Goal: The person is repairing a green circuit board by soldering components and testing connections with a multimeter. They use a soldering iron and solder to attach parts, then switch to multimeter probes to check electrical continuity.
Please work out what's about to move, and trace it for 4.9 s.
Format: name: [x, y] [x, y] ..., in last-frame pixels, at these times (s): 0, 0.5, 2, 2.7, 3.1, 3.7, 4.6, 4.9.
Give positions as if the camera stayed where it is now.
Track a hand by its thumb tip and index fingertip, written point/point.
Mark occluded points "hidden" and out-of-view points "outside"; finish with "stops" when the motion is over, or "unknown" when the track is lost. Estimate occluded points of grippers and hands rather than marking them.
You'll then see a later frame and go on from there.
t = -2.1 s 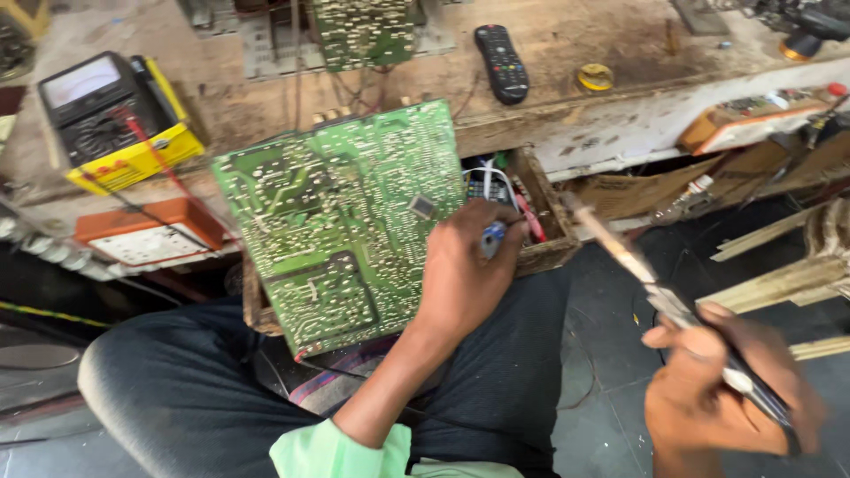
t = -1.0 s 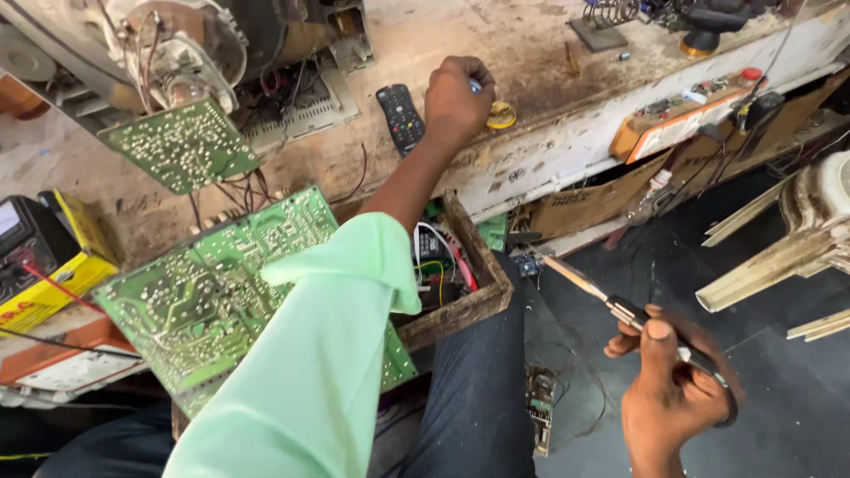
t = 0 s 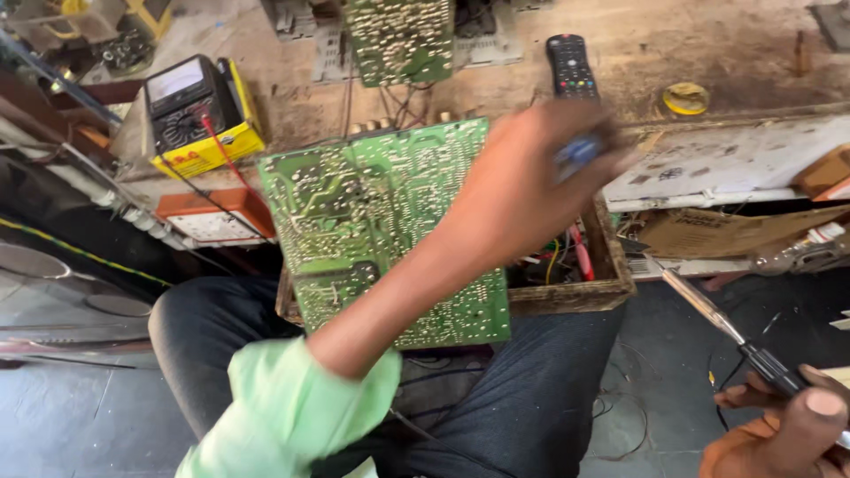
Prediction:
black-handled soldering iron: [757, 358] [533, 362] [495, 353] [502, 346] [498, 341] [477, 327] [488, 319] [485, 327]
blue solder wire tube: [576, 154] [377, 301] stops
left hand: [606, 167]/[598, 154] [408, 287]/[404, 279] [403, 280]/[402, 275] stops
right hand: [802, 380]/[751, 376] [556, 376]/[572, 358] [510, 355]/[521, 338] [519, 352]/[530, 336] [513, 349]/[524, 332] [483, 342]/[496, 318] [497, 328]/[515, 308] [496, 334]/[514, 312]

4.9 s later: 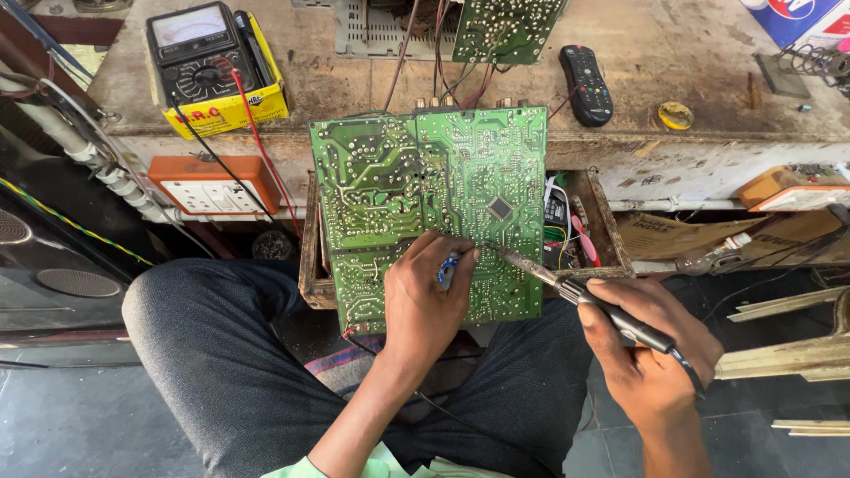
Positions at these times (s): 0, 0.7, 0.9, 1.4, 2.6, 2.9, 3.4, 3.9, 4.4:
black-handled soldering iron: [574, 292] [586, 289] [583, 288] [595, 291] [517, 155] [514, 156] [514, 156] [507, 157] [519, 136]
blue solder wire tube: [448, 270] [446, 271] [447, 269] [445, 271] [300, 240] [304, 241] stops
left hand: [471, 251]/[468, 247] [472, 252]/[469, 248] [472, 252]/[469, 248] [473, 250]/[467, 245] [307, 208]/[305, 213] [311, 209]/[310, 216] stops
right hand: [585, 297]/[606, 276] [602, 296]/[618, 273] [599, 296]/[615, 276] [616, 294]/[633, 276] [523, 96]/[536, 133] [518, 98]/[534, 126] [516, 98]/[538, 129] [501, 99]/[529, 127] [498, 80]/[524, 118]

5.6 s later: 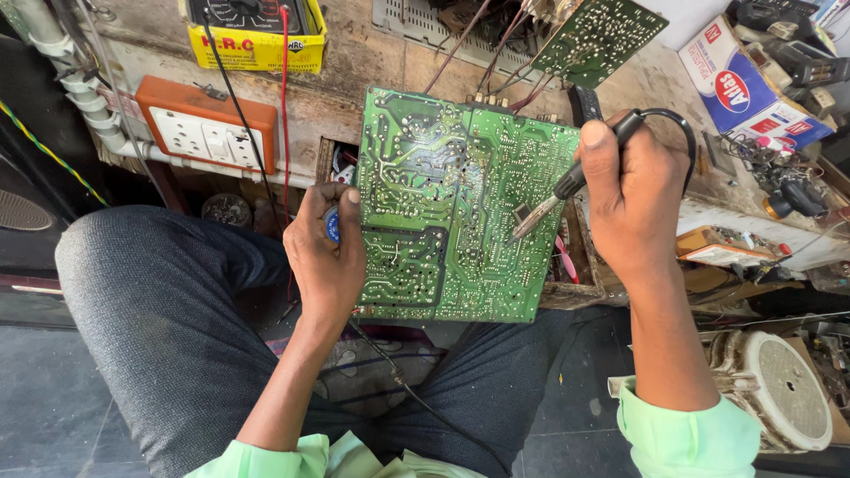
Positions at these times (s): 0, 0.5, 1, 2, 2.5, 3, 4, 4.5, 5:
black-handled soldering iron: [571, 181] [566, 177] [546, 166] [554, 184] [540, 187] [535, 182] [546, 208] [592, 180] [594, 176]
right hand: [592, 126]/[592, 159] [579, 120]/[589, 155] [550, 102]/[570, 146] [567, 135]/[570, 154] [535, 142]/[553, 159] [528, 142]/[547, 160] [523, 151]/[552, 178] [630, 125]/[606, 161] [629, 119]/[606, 158]

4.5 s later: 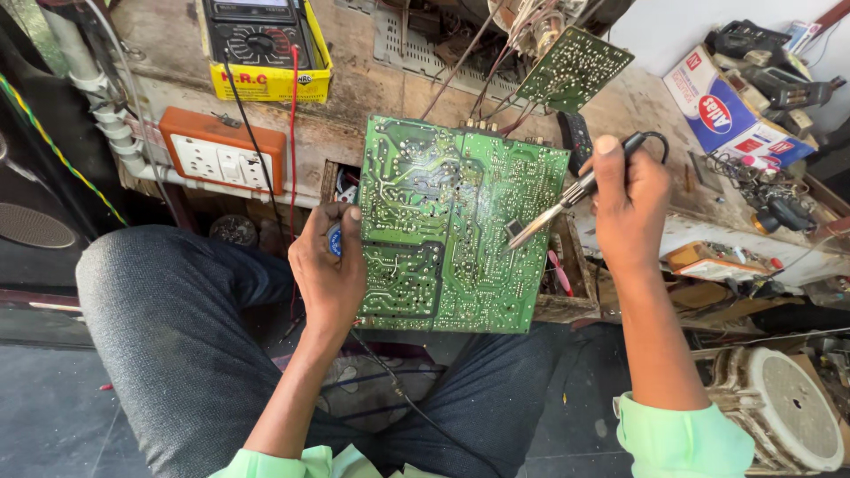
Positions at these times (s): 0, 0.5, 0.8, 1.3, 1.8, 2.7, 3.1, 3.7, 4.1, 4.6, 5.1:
black-handled soldering iron: [576, 193] [578, 189] [573, 181] [589, 192] [585, 195] [585, 310] [585, 313] [584, 318] [580, 352] [578, 227] [556, 221]
right hand: [607, 142]/[589, 176] [605, 137]/[589, 173] [594, 130]/[581, 167] [625, 146]/[604, 182] [619, 147]/[597, 184] [612, 326]/[618, 303] [609, 335]/[620, 310] [606, 338]/[618, 312] [567, 375]/[590, 356] [514, 266]/[560, 239] [502, 259]/[538, 234]

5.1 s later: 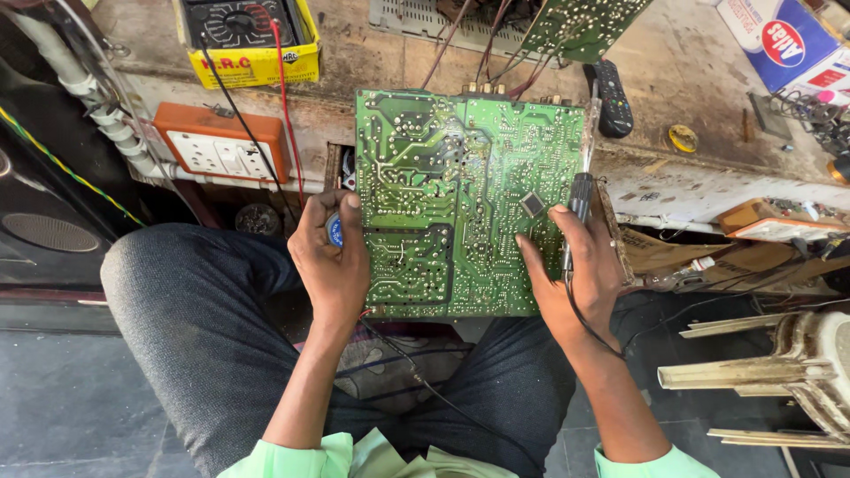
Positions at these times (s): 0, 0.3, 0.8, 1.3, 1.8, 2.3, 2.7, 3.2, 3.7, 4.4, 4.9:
black-handled soldering iron: [580, 194] [582, 194] [612, 194] [614, 185] [622, 195] [630, 204] [677, 231] [730, 281] [647, 327] [667, 292] [650, 320]
blue solder wire tube: [336, 231] [337, 231] [337, 230] [337, 233] [338, 232] [328, 256] [385, 287] [464, 330] [551, 378] [502, 304] [494, 262]
left hand: [350, 196]/[352, 203] [352, 195]/[354, 203] [353, 194]/[354, 203] [353, 196]/[354, 202] [353, 199]/[355, 206] [344, 217]/[341, 218] [517, 411]/[532, 412] [583, 462]/[589, 452] [594, 378]/[592, 363] [535, 295]/[532, 288] [513, 246]/[509, 245]
right hand: [520, 239]/[557, 210] [520, 237]/[559, 211] [536, 228]/[592, 200] [520, 232]/[585, 194] [533, 236]/[600, 200] [546, 244]/[610, 212] [606, 261]/[666, 241] [657, 315]/[723, 308] [598, 367]/[655, 357] [635, 340]/[662, 314] [680, 340]/[673, 315]

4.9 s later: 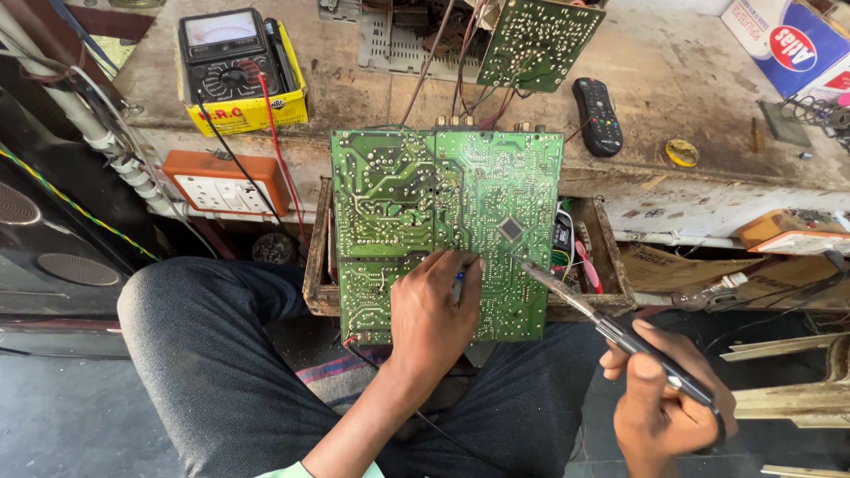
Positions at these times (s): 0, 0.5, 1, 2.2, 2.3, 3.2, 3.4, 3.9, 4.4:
black-handled soldering iron: [615, 333] [594, 315] [596, 298] [558, 300] [551, 306] [552, 316] [552, 312] [558, 308] [560, 305]
right hand: [641, 354]/[640, 327] [617, 330]/[618, 304] [624, 309]/[619, 294] [570, 311]/[589, 293] [561, 316]/[580, 299] [560, 331]/[580, 309] [561, 328]/[579, 308] [567, 324]/[585, 303] [571, 319]/[588, 298]

